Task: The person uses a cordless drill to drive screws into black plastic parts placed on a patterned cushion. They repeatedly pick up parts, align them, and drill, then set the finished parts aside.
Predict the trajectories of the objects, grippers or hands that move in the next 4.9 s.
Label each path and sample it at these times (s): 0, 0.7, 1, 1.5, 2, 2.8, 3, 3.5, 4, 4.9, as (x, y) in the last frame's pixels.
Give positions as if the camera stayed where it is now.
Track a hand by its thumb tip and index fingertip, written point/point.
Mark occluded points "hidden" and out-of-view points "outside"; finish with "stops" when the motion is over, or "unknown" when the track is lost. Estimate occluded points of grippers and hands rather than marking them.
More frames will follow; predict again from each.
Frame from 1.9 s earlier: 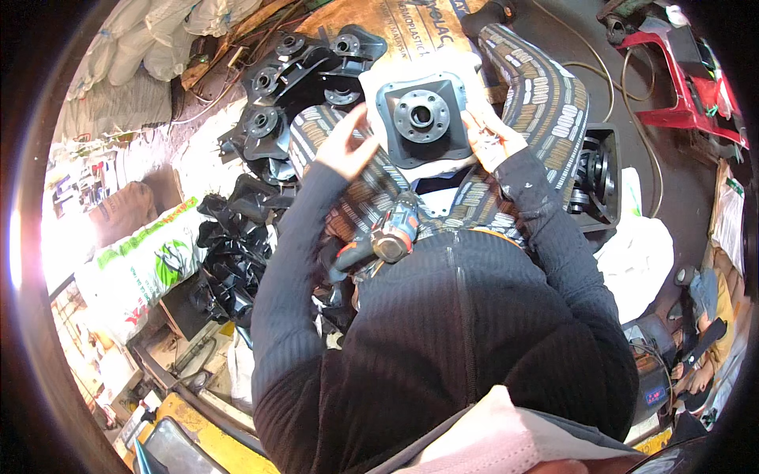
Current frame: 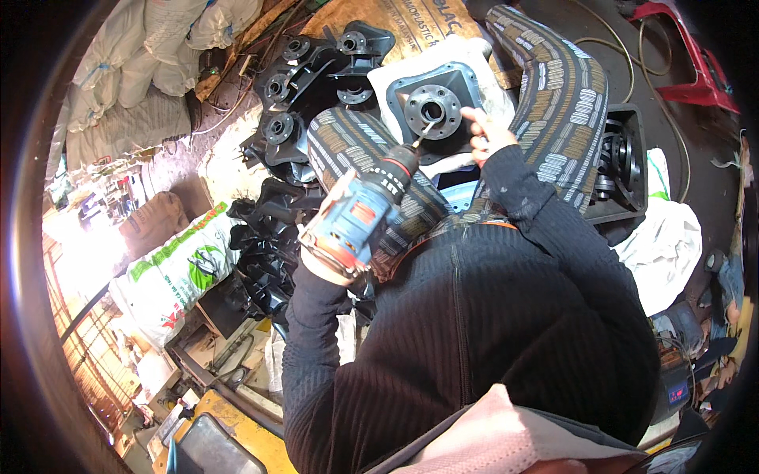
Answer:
blue and red cordless drill: (359, 216) (350, 147) (340, 127) (355, 118) (368, 125) (386, 187) (392, 195) (394, 181) (398, 203) (377, 185)
handful of silver screws: (484, 135) hidden hidden hidden hidden (478, 131) (471, 139) (467, 145) (459, 164) hidden
left hand: (379, 217)/(376, 182) (361, 171)/(358, 145) (357, 165)/(345, 131) (362, 152)/(357, 120) (366, 158)/(358, 141) (403, 216)/(399, 182) (410, 216)/(411, 186) (407, 201)/(411, 176) (396, 214)/(398, 177) (361, 202)/(368, 174)
right hand: (477, 113)/(462, 114) (447, 106)/(448, 110) (442, 104)/(442, 109) (439, 105)/(442, 110) (446, 116)/(451, 121) (478, 115)/(467, 100) (470, 119)/(466, 111) (463, 115)/(449, 115) (455, 129)/(435, 135) (458, 115)/(456, 122)

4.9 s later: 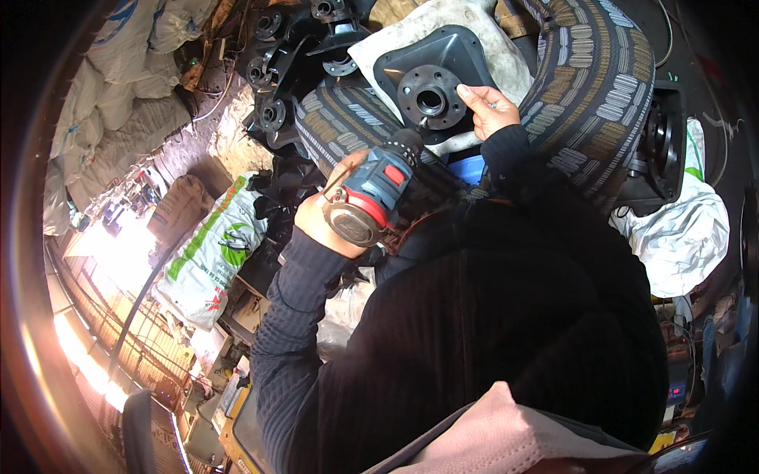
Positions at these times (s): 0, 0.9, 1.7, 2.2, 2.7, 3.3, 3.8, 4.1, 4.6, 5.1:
blue and red cordless drill: (374, 191) (380, 182) (379, 178) (375, 191) (394, 194) (399, 179) (381, 172) (363, 173) (372, 175) (376, 215)
left hand: (361, 206)/(364, 175) (367, 201)/(374, 154) (376, 206)/(373, 156) (374, 215)/(369, 185) (390, 217)/(387, 177) (387, 211)/(391, 147) (371, 202)/(370, 158) (363, 201)/(364, 183) (381, 200)/(376, 165) (396, 227)/(403, 210)
right hand: (461, 87)/(461, 92) (459, 83)/(460, 90) (457, 84)/(456, 95) (463, 73)/(457, 85) (458, 71)/(453, 78) (449, 77)/(446, 84) (445, 79)/(449, 94) (448, 76)/(453, 94) (452, 79)/(470, 101) (496, 108)/(472, 91)

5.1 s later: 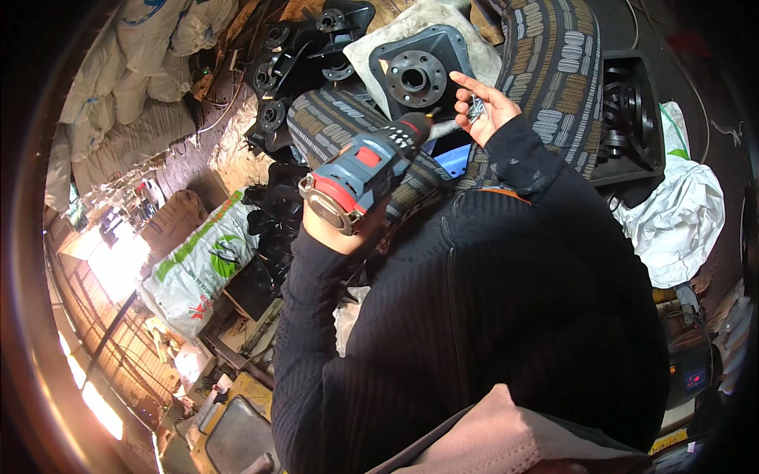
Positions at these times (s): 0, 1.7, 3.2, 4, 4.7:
blue and red cordless drill: (359, 173) (365, 180) (399, 135) (371, 154) (361, 177)
handful of silver screws: (476, 109) (467, 130) hidden hidden (472, 125)
left hand: (379, 188)/(385, 167) (370, 199)/(373, 168) (398, 139)/(401, 117) (391, 186)/(375, 147) (383, 205)/(374, 168)
right hand: (473, 89)/(452, 79) (445, 105)/(440, 107) (444, 81)/(443, 97) (448, 86)/(437, 94) (462, 104)/(446, 98)

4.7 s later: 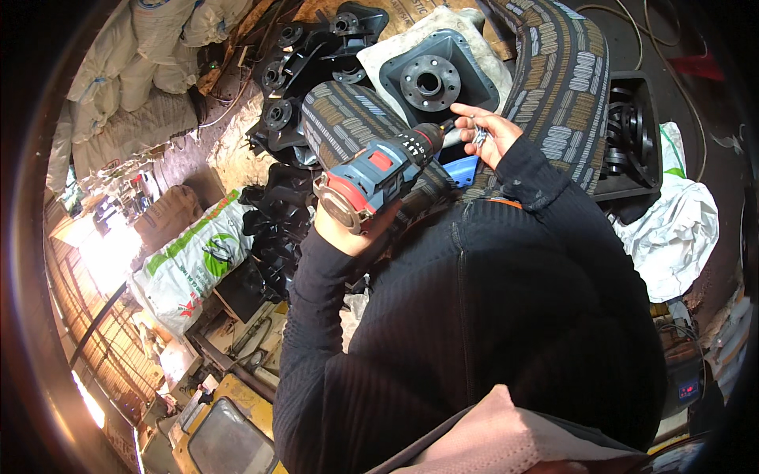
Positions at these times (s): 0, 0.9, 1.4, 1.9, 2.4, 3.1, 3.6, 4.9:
blue and red cordless drill: (372, 178) (361, 173) (357, 155) (380, 136) (386, 149) (403, 153) (421, 193) (413, 200)
black plastic horn with round flange: (434, 79) (434, 79) (434, 79) (433, 85) (428, 94) (422, 114) (442, 75) (290, 176)
left hand: (392, 207)/(387, 169) (371, 197)/(382, 173) (377, 185)/(378, 161) (391, 154)/(398, 128) (388, 151)/(401, 128) (415, 157)/(415, 127) (412, 211)/(405, 160) (311, 181)/(306, 179)
right hand: (472, 115)/(457, 108) (458, 127)/(438, 110) (473, 102)/(457, 99) (446, 104)/(448, 109) (443, 108)/(441, 114) (440, 118)/(443, 124) (449, 90)/(459, 94) (480, 51)/(461, 42)

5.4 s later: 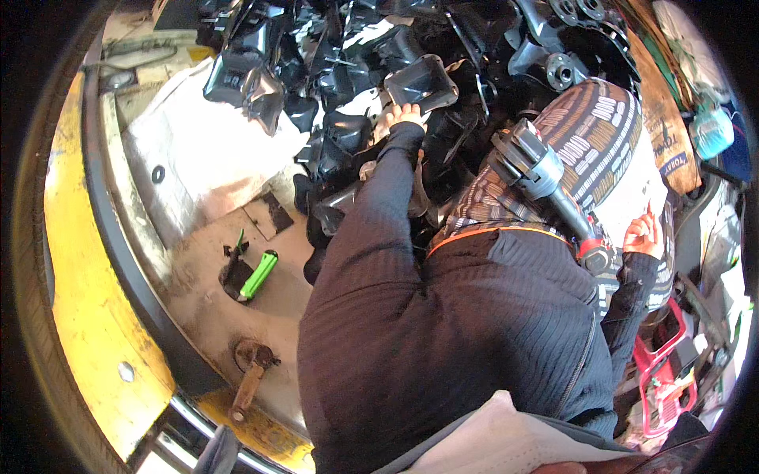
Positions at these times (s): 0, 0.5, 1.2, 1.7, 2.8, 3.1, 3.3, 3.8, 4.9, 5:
blue and red cordless drill: (560, 204) (560, 204) (560, 204) (560, 204) (560, 204) (560, 204) (565, 213) (615, 173) (608, 184) (609, 179)
black square plastic horn: (421, 84) (435, 43) (608, 156) (623, 184) (615, 179) (628, 191) (626, 191) (635, 194) stops
black round flange with holes: hidden hidden hidden (606, 345) (616, 182) (630, 193) (628, 195) (644, 206) stops
left hand: (422, 122)/(412, 106) (377, 48)/(375, 45) (586, 145)/(594, 129) (608, 167)/(628, 147) (618, 174)/(628, 164) (622, 173)/(637, 160) (564, 218)/(595, 198) (613, 216)/(628, 192) (608, 218)/(629, 213) (613, 208)/(629, 209)
right hand: (655, 222)/(650, 204) (648, 253)/(648, 234) (598, 337)/(598, 341) (599, 345)/(599, 348) (632, 190)/(631, 186) (639, 223)/(638, 208) (640, 232)/(638, 215) (638, 237)/(636, 212) (639, 229)/(639, 202) (641, 222)/(632, 199)

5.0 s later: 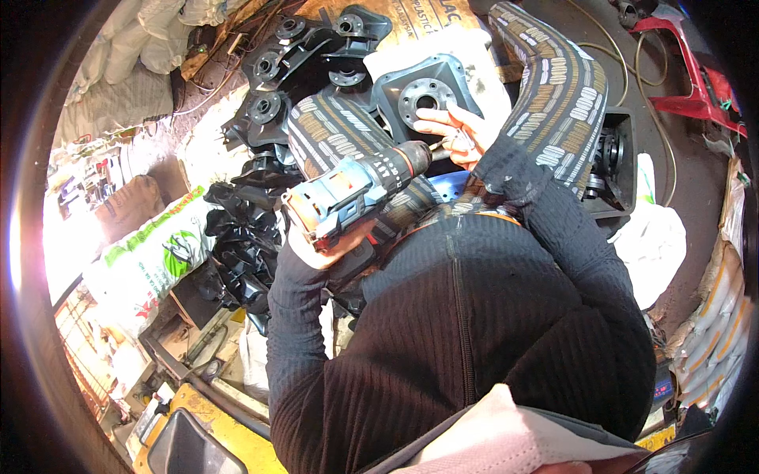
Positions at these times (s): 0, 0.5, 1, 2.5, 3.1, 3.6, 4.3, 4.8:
blue and red cordless drill: (349, 194) (347, 193) (335, 151) (352, 108) (375, 98) (368, 101) (423, 160) (399, 152)
black round flange with holes: (426, 104) (426, 104) (425, 111) (409, 109) (418, 115) (415, 109) (425, 102) (425, 102)
left hand: (358, 216)/(362, 196) (357, 214)/(358, 196) (349, 183)/(343, 156) (340, 153)/(340, 124) (362, 152)/(351, 132) (364, 150)/(352, 120) (415, 197)/(413, 162) (392, 189)/(396, 161)
right hand: (450, 110)/(422, 115) (434, 127)/(428, 133) (436, 100)/(444, 109) (421, 98)/(433, 110) (433, 109)/(452, 122) (432, 102)/(444, 108) (473, 110)/(443, 103) (455, 120)/(435, 117)

